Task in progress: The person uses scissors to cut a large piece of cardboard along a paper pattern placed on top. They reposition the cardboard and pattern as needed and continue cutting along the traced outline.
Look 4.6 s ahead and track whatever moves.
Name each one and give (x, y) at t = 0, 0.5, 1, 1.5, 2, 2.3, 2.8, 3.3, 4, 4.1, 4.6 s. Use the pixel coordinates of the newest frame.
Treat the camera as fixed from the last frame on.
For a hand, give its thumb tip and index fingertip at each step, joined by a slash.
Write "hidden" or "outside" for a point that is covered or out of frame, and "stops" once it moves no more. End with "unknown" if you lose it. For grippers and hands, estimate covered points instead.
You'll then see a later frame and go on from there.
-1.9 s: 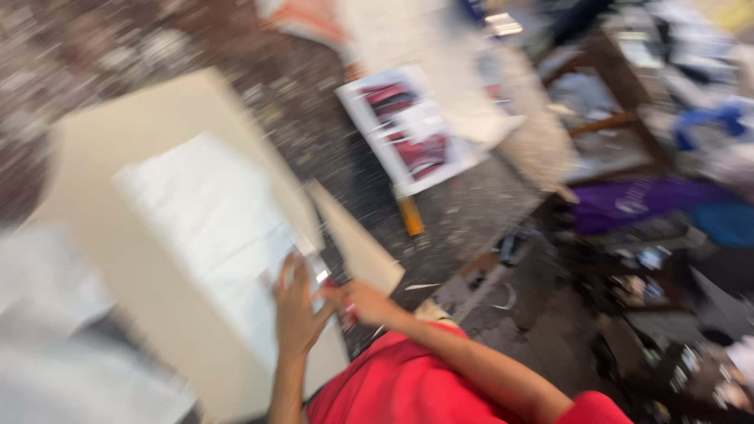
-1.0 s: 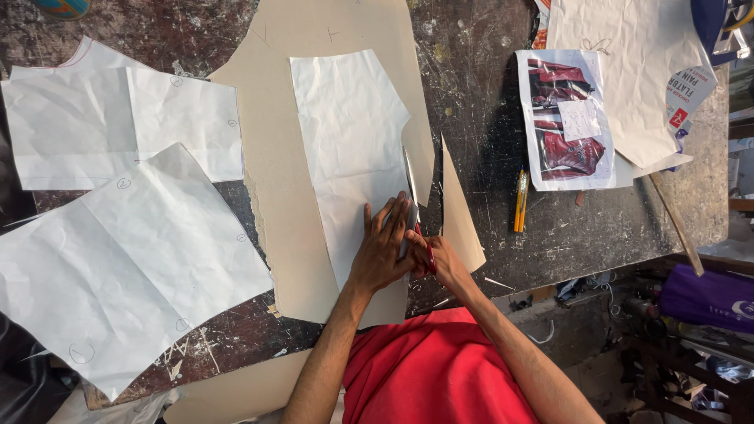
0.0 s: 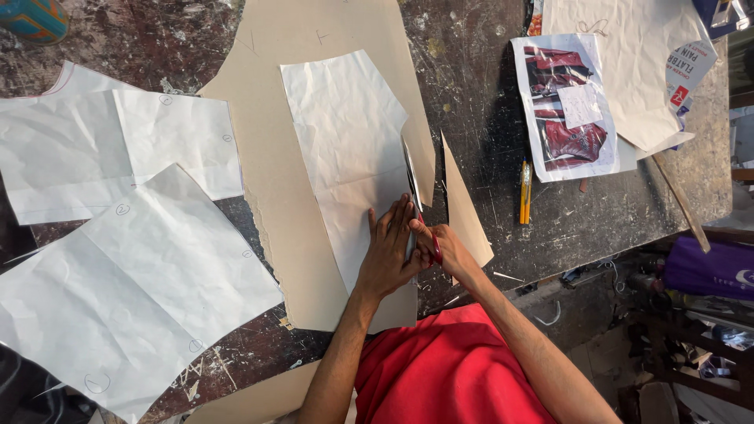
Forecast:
red-handled scissors: (421, 216) (418, 207) (418, 209) (413, 196) (412, 195) stops
left hand: (422, 251)/(408, 204) (415, 254)/(408, 204) (420, 252)/(408, 205) (415, 255)/(405, 207) (411, 254)/(404, 204) (408, 246)/(405, 205) (395, 241)/(388, 200) (393, 240)/(384, 199) (384, 233)/(377, 194) (380, 230)/(372, 193) (373, 223)/(371, 184)
right hand: (418, 219)/(429, 255) (412, 212)/(430, 249) (414, 212)/(429, 249) (410, 200)/(422, 234) (411, 196)/(425, 233) (404, 198)/(414, 235) stops

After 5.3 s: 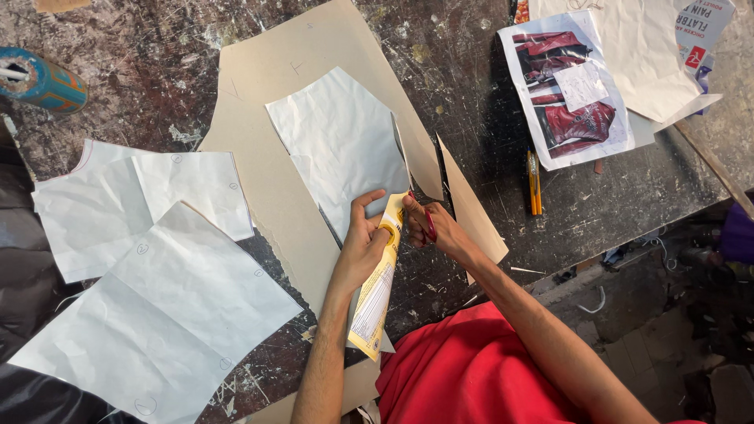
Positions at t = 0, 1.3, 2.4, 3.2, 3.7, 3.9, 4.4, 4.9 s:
red-handled scissors: (413, 194) (528, 269) (511, 261) (496, 239) stops
large beige cardboard sheet: (302, 179) (334, 182) (384, 152) (372, 162) (375, 169) stops
long white paper pattern: (342, 163) (374, 168) (378, 191) (368, 183) stops
left hand: (386, 229)/(379, 193) (415, 273)/(417, 227) (447, 243)/(438, 207) (430, 236)/(438, 221) (437, 232)/(443, 209) (437, 229)/(445, 210) (441, 230)/(443, 222) (438, 229)/(440, 223)
right hand: (410, 195)/(427, 227) (559, 293)/(560, 312) (530, 278)/(552, 292) (523, 240)/(540, 256) (523, 239)/(545, 255) (523, 238)/(545, 254) (517, 240)/(543, 256) (517, 243)/(542, 259)

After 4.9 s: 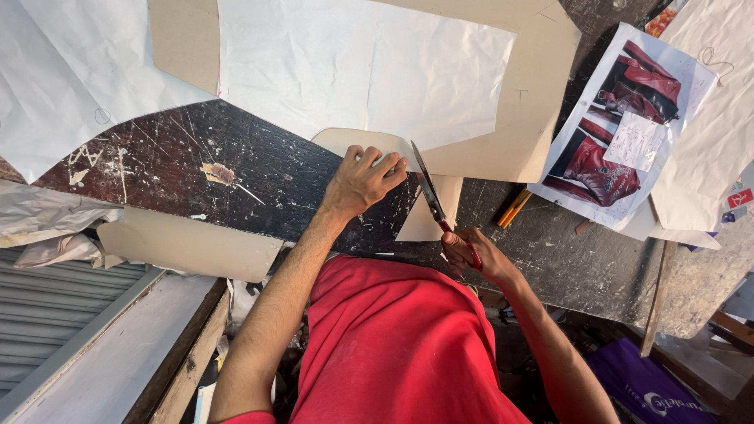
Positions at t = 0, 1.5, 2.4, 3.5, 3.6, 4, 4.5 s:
red-handled scissors: (438, 213) (452, 199) (465, 186) (482, 172) (482, 171) (485, 163) (482, 163)
large beige cardboard sheet: (379, 61) (386, 78) (405, 83) (416, 79) stops
long white paper pattern: (365, 68) (367, 80) (371, 80) (373, 83) stops
left hand: (394, 169)/(400, 163) (395, 172)/(405, 169) (390, 69)/(405, 37) (392, 67)/(408, 32) stops
right hand: (450, 231)/(460, 261) (454, 220)/(474, 245) (468, 215)/(492, 229) (489, 199)/(519, 212) (492, 199)/(526, 206) (498, 192)/(525, 196) (509, 176)/(540, 185)

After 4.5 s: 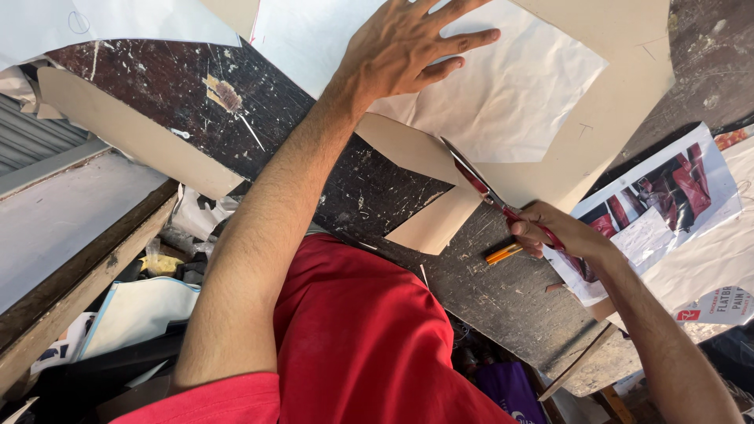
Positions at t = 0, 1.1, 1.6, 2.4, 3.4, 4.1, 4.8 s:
red-handled scissors: (495, 200) (495, 203) (508, 195) (482, 281) (363, 195) (379, 179) (407, 167)
large beige cardboard sheet: (471, 85) (479, 83) (478, 82) (447, 77) (431, 20) outside outside
long white paper pattern: (426, 73) (427, 71) (426, 72) (415, 70) (424, 55) (430, 52) (427, 46)
left hand: (461, 60)/(497, 34) (425, 172)/(425, 169) (426, 175)/(423, 167) (420, 174)/(420, 159) (422, 154)/(450, 150) (429, 133)/(451, 141) (437, 127)/(461, 131)
right hand: (515, 228)/(537, 246) (511, 233)/(538, 250) (520, 228)/(538, 238) (474, 316)/(484, 337) (352, 205)/(304, 214) (365, 177)/(319, 183) (390, 155)/(350, 178)

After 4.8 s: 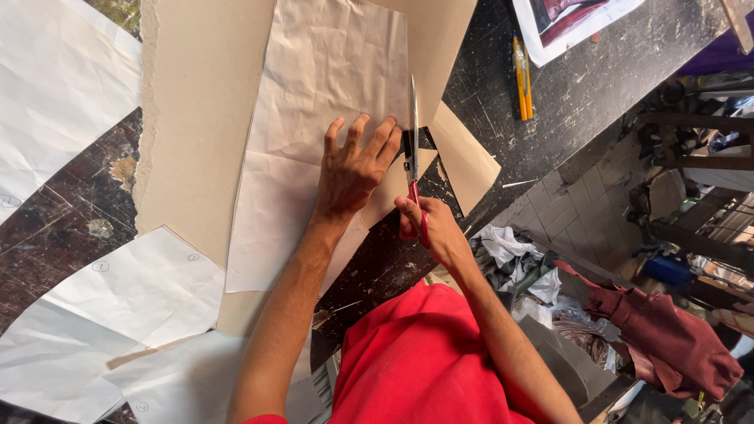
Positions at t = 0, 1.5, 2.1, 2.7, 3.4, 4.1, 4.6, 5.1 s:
red-handled scissors: (412, 177) (410, 174) (409, 150) (409, 139) (407, 122) (407, 103) (407, 97) (465, 175)
large beige cardboard sheet: (259, 135) (257, 136) (259, 134) (256, 131) (257, 128) (261, 125) (263, 120) (298, 152)
long white paper pattern: (316, 144) (316, 144) (314, 141) (313, 137) (314, 133) (311, 136) (308, 140) (297, 204)
left hand: (385, 145)/(394, 125) (384, 145)/(393, 122) (387, 145)/(392, 123) (386, 141)/(388, 119) (389, 140)/(383, 126) (389, 134)/(382, 119) (380, 130)/(377, 83) (372, 207)/(399, 173)
right hand: (399, 195)/(407, 226) (396, 190)/(417, 226) (397, 166)/(418, 202) (403, 152)/(409, 198) (401, 138)/(416, 178) (399, 118)/(419, 160) (396, 103)/(415, 145) (478, 187)/(484, 222)

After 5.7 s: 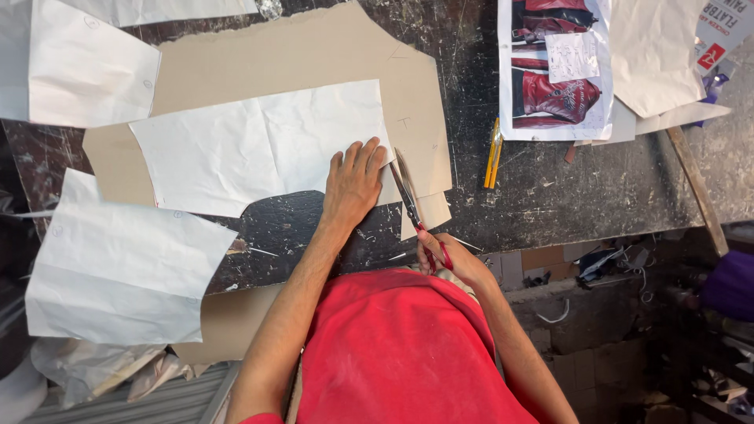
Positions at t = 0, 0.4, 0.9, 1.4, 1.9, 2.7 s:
red-handled scissors: (412, 212) (415, 212) (416, 207) (411, 205) (409, 199) (402, 182)
large beige cardboard sheet: (283, 106) (275, 109) (272, 109) (269, 112) stops
right hand: (423, 230)/(428, 264) (421, 227)/(430, 260) (420, 221)/(430, 253) (409, 222)/(427, 249) (400, 218)/(423, 245) (397, 199)/(417, 232)

